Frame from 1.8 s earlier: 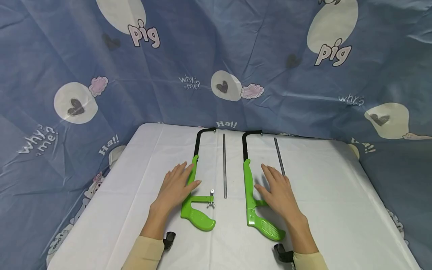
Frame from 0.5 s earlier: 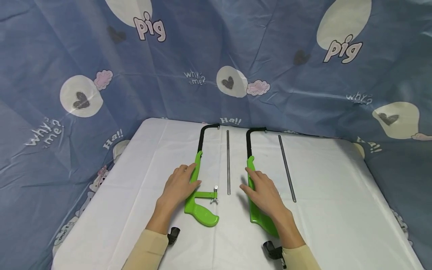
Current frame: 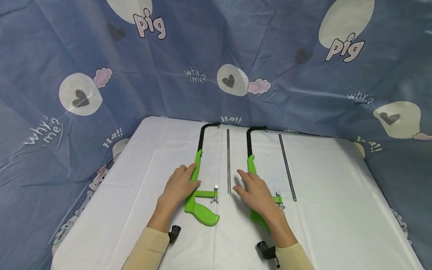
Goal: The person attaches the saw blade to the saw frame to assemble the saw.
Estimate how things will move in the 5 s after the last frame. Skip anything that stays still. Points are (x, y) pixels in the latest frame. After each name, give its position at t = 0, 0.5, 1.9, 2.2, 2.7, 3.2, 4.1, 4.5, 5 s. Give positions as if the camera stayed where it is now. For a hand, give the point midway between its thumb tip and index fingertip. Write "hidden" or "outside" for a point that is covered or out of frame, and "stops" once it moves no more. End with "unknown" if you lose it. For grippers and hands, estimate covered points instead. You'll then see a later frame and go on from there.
thin metal saw blade: (229, 161) (229, 161) (226, 159) (226, 159) (226, 159) (219, 159) stops
left hand: (193, 172) (193, 174) (190, 174) (188, 179) stops
right hand: (231, 178) (227, 180) (225, 179) (225, 184) stops

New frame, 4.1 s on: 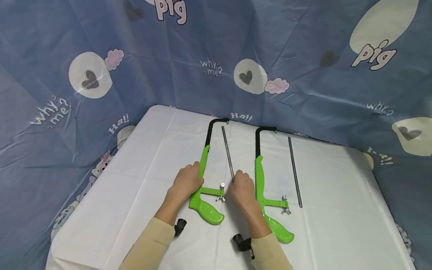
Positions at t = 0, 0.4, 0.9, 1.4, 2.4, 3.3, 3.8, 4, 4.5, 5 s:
right hand: (231, 184) (231, 185) (232, 184) (236, 181) (236, 178) (232, 173) (230, 171) stops

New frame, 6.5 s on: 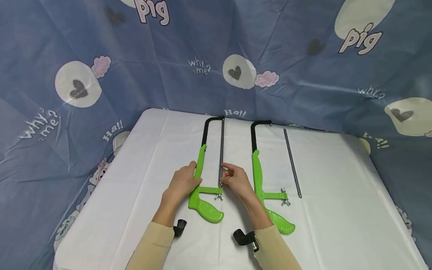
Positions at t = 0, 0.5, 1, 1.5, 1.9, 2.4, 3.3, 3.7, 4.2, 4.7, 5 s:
right hand: (217, 172) (218, 172) (217, 172) (217, 173) (219, 175) (221, 189) (215, 201) (214, 198) (217, 198) (220, 198) (217, 201)

